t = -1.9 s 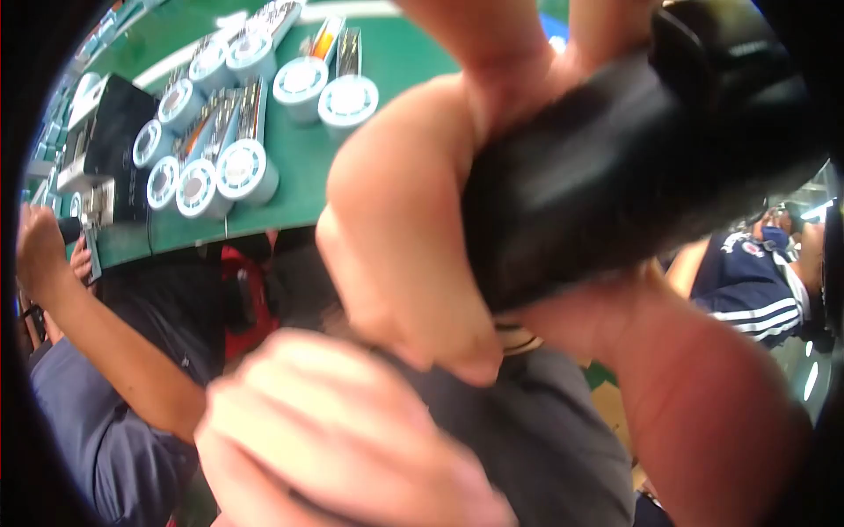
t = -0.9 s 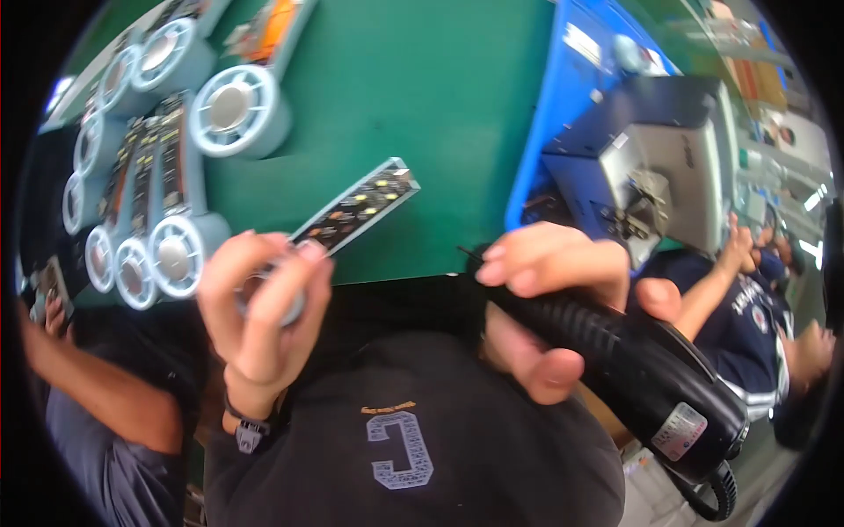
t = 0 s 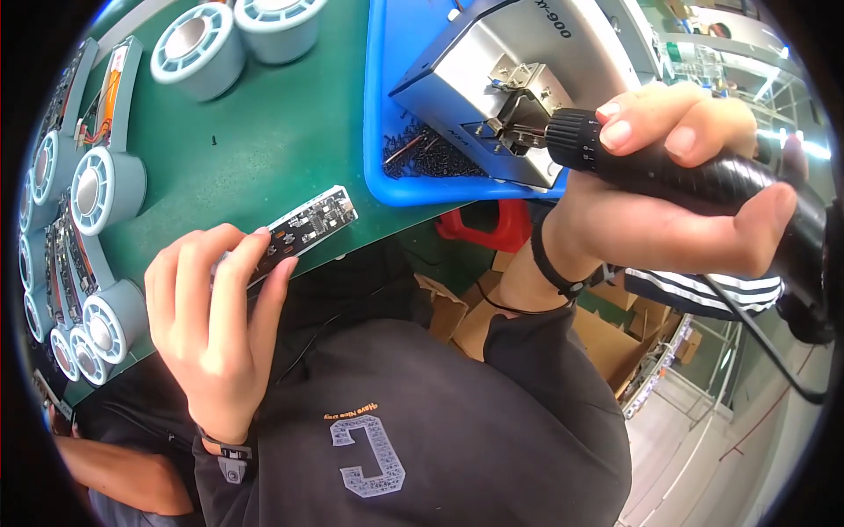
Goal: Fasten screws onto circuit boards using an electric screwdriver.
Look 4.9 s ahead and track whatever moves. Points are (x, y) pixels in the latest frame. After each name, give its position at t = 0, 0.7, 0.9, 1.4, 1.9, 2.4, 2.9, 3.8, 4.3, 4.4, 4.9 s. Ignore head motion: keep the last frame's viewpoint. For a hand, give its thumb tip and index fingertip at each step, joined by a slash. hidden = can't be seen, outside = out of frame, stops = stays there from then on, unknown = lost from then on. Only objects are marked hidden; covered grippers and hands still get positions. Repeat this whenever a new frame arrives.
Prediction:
black electric screwdriver: (699, 178) (533, 358) (483, 349) (430, 336) (408, 318) (404, 297) (684, 277) (478, 366) (442, 349) (441, 347) (492, 356)
light blue handheld fan with circuit board: (274, 246) (262, 273) (262, 275) (259, 273) (260, 269) (265, 270) (284, 256) (265, 277) (268, 274) (270, 275) (281, 272)
left hand: (268, 265)/(258, 234) (265, 278)/(250, 270) (264, 280)/(249, 273) (267, 273)/(253, 266) (266, 272)/(252, 262) (268, 272)/(255, 265) (279, 262)/(268, 253) (272, 280)/(253, 270) (276, 282)/(256, 268) stops
right hand: (800, 297)/(766, 171) (644, 518)/(734, 379) (592, 512)/(637, 314) (541, 517)/(402, 292) (501, 511)/(348, 267) (504, 474)/(376, 248) (750, 391)/(783, 287) (565, 516)/(567, 333) (531, 497)/(450, 339) (532, 488)/(450, 343) (566, 496)/(576, 383)

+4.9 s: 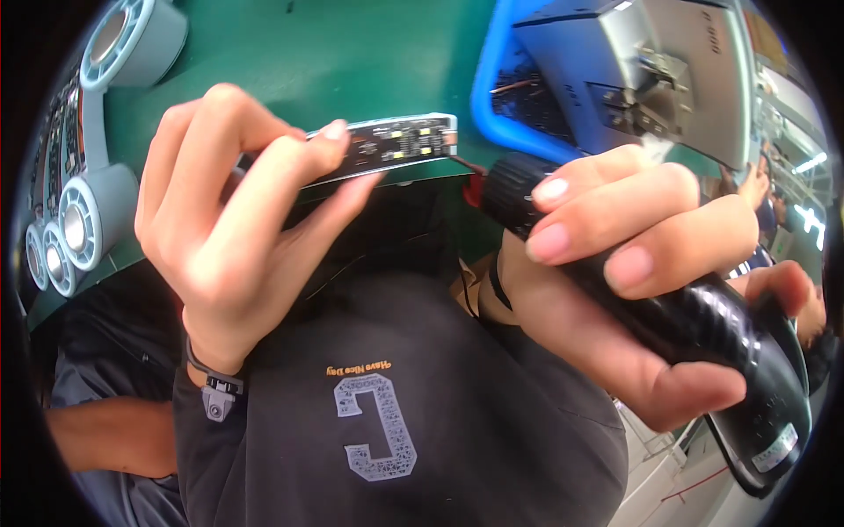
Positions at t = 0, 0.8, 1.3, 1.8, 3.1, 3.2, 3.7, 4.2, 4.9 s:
black electric screwdriver: (659, 310) (776, 198) (542, 382) (294, 493) (807, 215) (790, 196) (418, 521) (311, 508) (330, 497)
light blue handheld fan with circuit board: (350, 152) (291, 165) (310, 187) (299, 192) (298, 156) (290, 162) (314, 176) (321, 180) (322, 182)
left hand: (328, 173)/(321, 141) (304, 181)/(218, 90) (283, 221)/(188, 137) (271, 231)/(177, 173) (303, 170)/(245, 104) (301, 178)/(237, 114) (276, 215)/(208, 163) (270, 215)/(209, 172) (273, 225)/(212, 179)

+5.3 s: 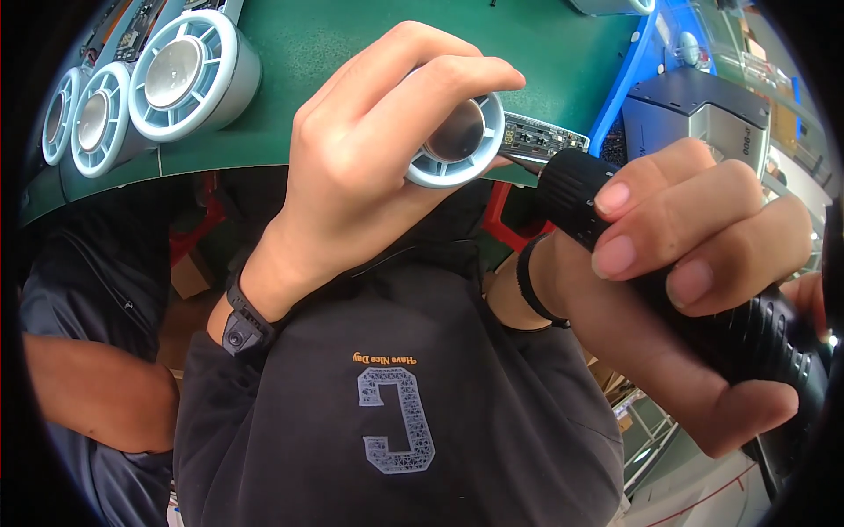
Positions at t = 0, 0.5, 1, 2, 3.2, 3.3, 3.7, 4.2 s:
black electric screwdriver: (686, 296) (730, 322) (746, 375) (798, 262) (779, 243) (777, 244) (768, 241) (750, 201)
light blue handheld fan with circuit board: (504, 136) (502, 131) outside outside stops
light blue handheld fan with circuit board: (611, 5) (611, 5) (611, 5) (541, 136) (472, 100) (472, 99) (473, 105) (485, 112)
left hand: (462, 138)/(507, 79) (467, 134)/(515, 76) (595, 15)/outside (529, 250)/(654, 231) (532, 123)/(575, 90) (532, 118)/(575, 88) (497, 122)/(544, 89) (491, 125)/(539, 84)

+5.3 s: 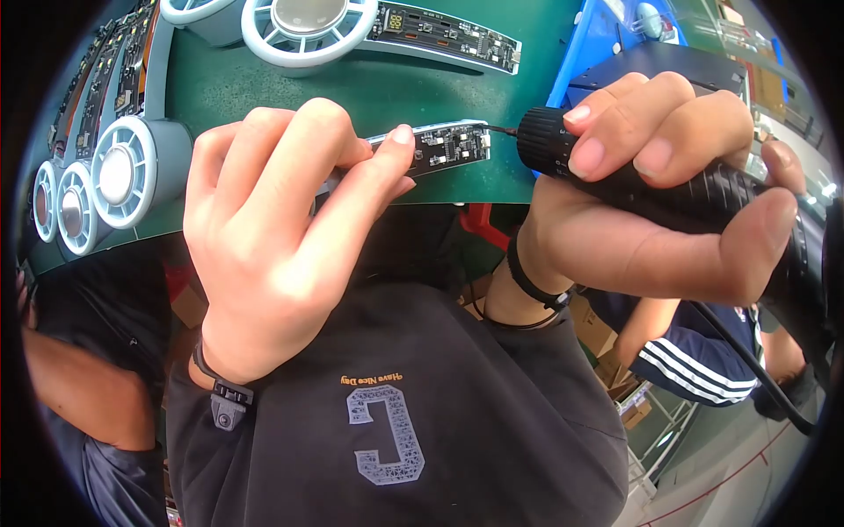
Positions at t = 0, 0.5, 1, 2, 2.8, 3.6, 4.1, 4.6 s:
black electric screwdriver: (686, 198) (777, 264) (758, 226) (664, 293) (623, 272) (770, 270) (742, 258) (640, 310)
light blue handheld fan with circuit board: (402, 154) (452, 140) (448, 147) (414, 165) (406, 167) (402, 158) (437, 164) (410, 179)
left hand: (375, 181)/(400, 133) (421, 156)/(456, 119) (427, 157)/(454, 120) (382, 178)/(395, 146) (376, 184)/(391, 149) (376, 157)/(344, 71) (426, 166)/(408, 79) (396, 186)/(376, 101)
right hand: (798, 283)/(789, 132) (808, 310)/(792, 252) (809, 261)/(777, 215) (737, 406)/(754, 280) (718, 388)/(717, 253) (808, 324)/(810, 270) (812, 248)/(772, 216) (795, 341)/(729, 207)

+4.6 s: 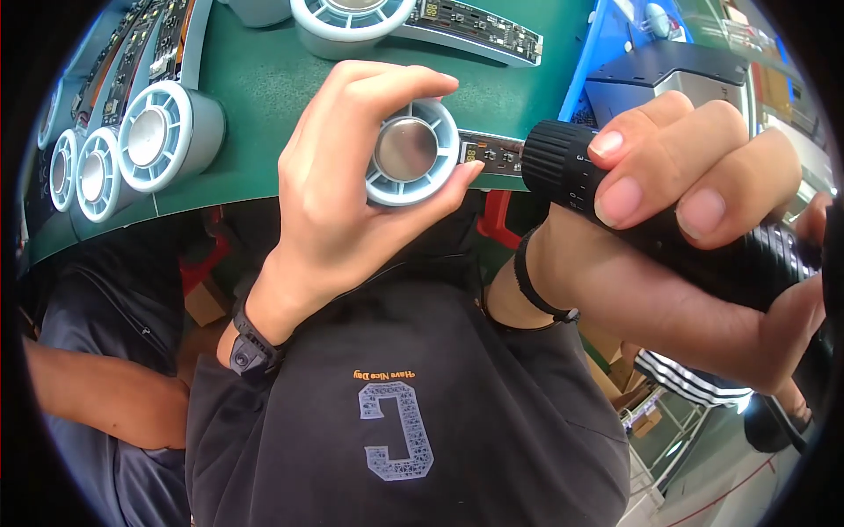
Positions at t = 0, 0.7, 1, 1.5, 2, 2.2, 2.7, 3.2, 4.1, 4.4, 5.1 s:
black electric screwdriver: (686, 231) (718, 234) (798, 271) (799, 239) (740, 321) (741, 309) (638, 312) (621, 300) (714, 384) (745, 360) (743, 309)
light blue handheld fan with circuit board: (419, 16) (419, 16) (419, 16) (419, 16) (419, 16) (419, 16) (419, 16) (419, 16) (419, 16) (508, 9) hidden
light blue handheld fan with circuit board: (462, 152) (467, 149) (479, 149) (509, 141) (486, 154) (469, 159) (452, 167) (454, 153) (460, 120) (595, 145) hidden
left hand: (442, 161)/(439, 75) (465, 157)/(464, 89) (484, 152)/(499, 83) (497, 148)/(516, 84) (474, 168)/(481, 87) (464, 175)/(471, 105) (437, 178)/(450, 105) unknown

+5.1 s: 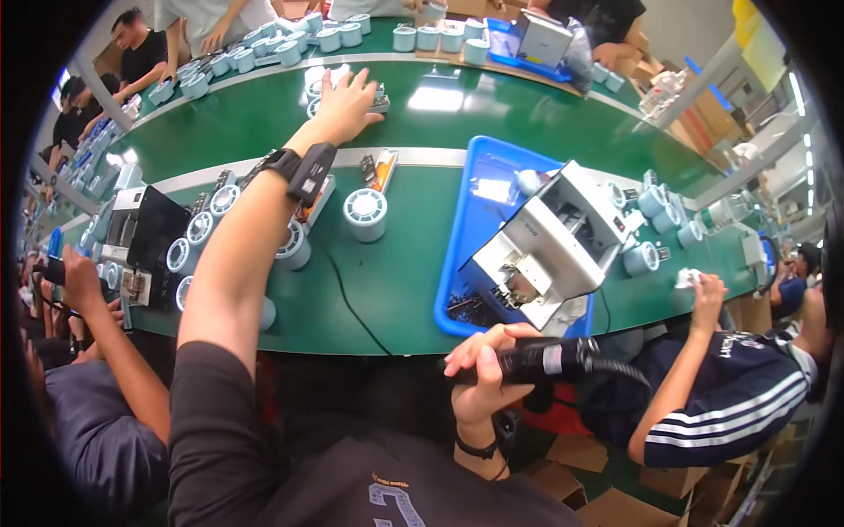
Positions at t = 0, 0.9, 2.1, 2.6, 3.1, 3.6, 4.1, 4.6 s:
black electric screwdriver: (527, 362) (475, 348) (428, 321) (477, 351) (549, 286) (507, 310) (427, 321) (412, 309)
light blue handheld fan with circuit board: (346, 90) (334, 144) hidden hidden hidden hidden hidden hidden
light blue handheld fan with circuit board: (371, 198) (358, 308) (374, 317) (380, 314) (376, 336) (385, 340) stops
left hand: (372, 112)/(370, 90) (334, 336)/(342, 315) (355, 319)/(349, 309) (363, 313)/(366, 298) (373, 332)/(380, 314) (366, 333)/(375, 316) (365, 336)/(371, 318) (361, 338)/(369, 320)
right hand: (489, 348)/(515, 320) (441, 326)/(465, 299) (428, 307)/(443, 278) (504, 351)/(501, 320) (557, 263)/(565, 246) (522, 290)/(513, 280) (436, 307)/(429, 289) (419, 303)/(410, 277)

